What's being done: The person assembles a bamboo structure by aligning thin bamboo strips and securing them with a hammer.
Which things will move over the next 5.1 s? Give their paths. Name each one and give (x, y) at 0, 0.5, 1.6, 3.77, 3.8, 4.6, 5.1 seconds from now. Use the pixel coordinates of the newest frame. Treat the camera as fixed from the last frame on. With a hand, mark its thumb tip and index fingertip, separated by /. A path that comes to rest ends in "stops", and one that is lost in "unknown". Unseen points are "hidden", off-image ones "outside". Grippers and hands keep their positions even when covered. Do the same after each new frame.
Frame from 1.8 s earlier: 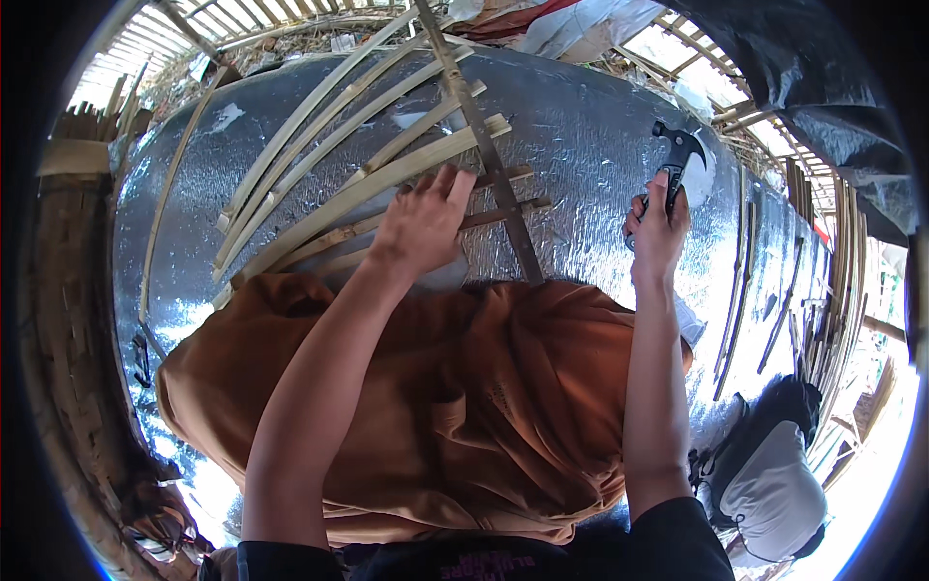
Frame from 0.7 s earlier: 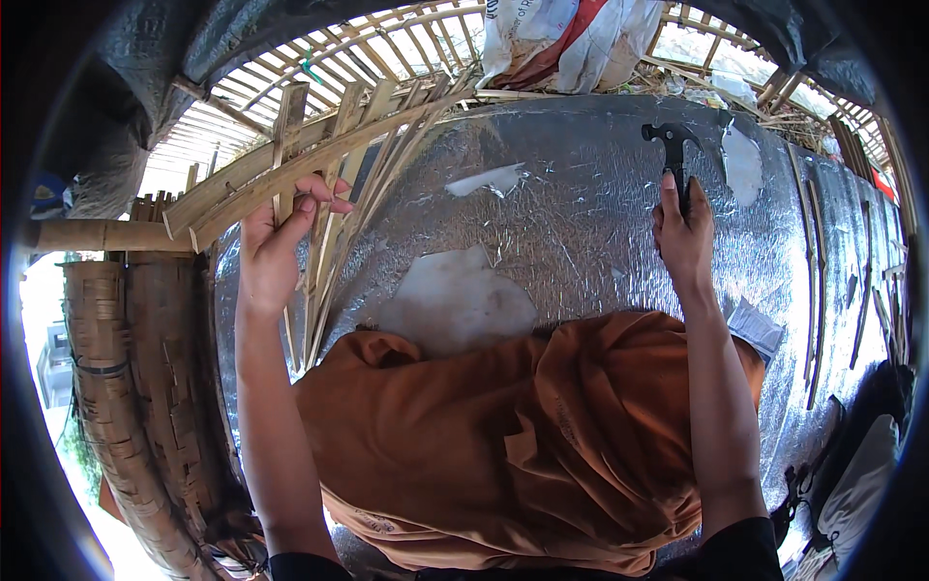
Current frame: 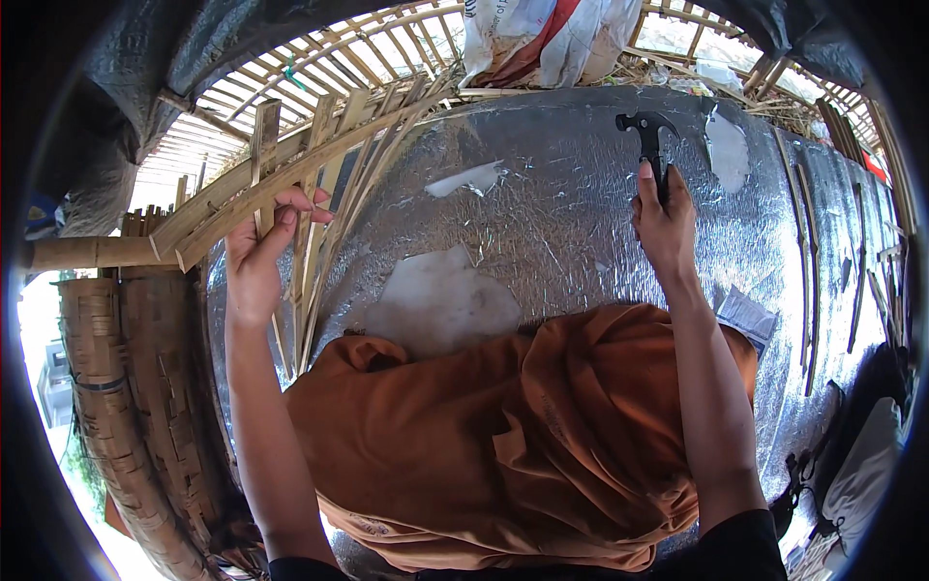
bamboo slat frame: (316, 215) (314, 216) (239, 259) outside outside (275, 144) (292, 140)
small black claw hammer: (650, 151) (648, 150) (642, 156) hidden hidden (845, 86) hidden
left hand: (290, 214)/(307, 203) (287, 213)/(305, 201) (144, 331)/(141, 319) unknown

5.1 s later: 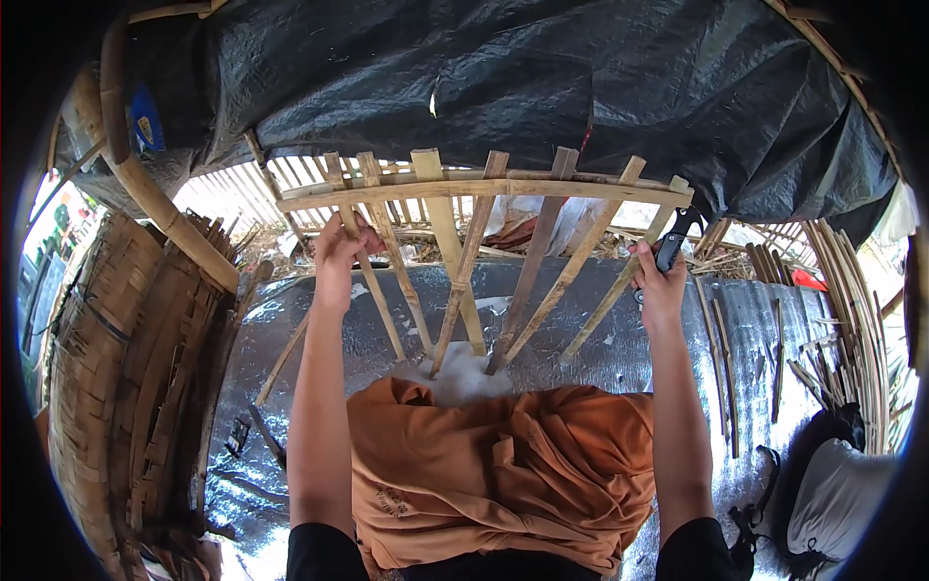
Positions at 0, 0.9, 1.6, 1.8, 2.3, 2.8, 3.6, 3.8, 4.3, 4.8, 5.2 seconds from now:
bamboo slat frame: (473, 250) (424, 256) (429, 251) (420, 251) (428, 241) (415, 258) (438, 241) (440, 239) (446, 238) (438, 264) (430, 266)
small black claw hammer: (672, 243) (633, 246) (569, 358) (559, 352) (566, 369) stops
left hand: (359, 237)/(364, 224) (305, 239)/(293, 243) (279, 231)/(279, 238) (278, 232)/(280, 232) (303, 221)/(297, 233) (302, 231)/(300, 229) (450, 325)/(451, 317) (453, 321)/(454, 314) (461, 319)/(460, 313) (402, 348)/(399, 334) (198, 261)/(202, 240)
right hand: (642, 243)/(646, 248) (596, 249)/(614, 256) (567, 363)/(581, 355) (565, 340)/(590, 332) (449, 204)/(474, 117) (478, 208)/(486, 175) (503, 190)/(516, 164) (509, 182)/(520, 154) (516, 182)/(522, 153) (509, 200)/(515, 169) (502, 214)/(506, 180)

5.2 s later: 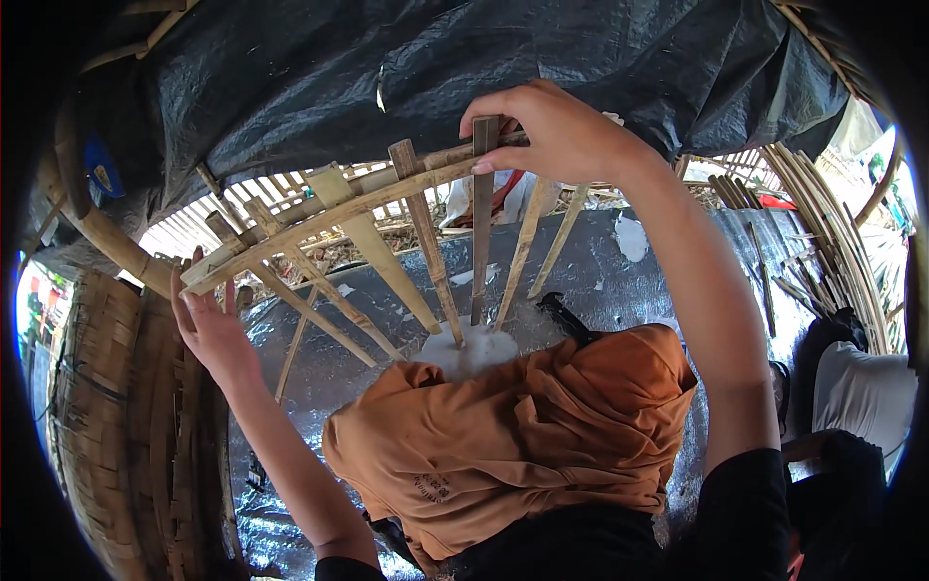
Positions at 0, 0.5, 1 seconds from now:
right hand: (481, 168)/(477, 138) (514, 142)/(511, 92) (604, 126)/(588, 110)

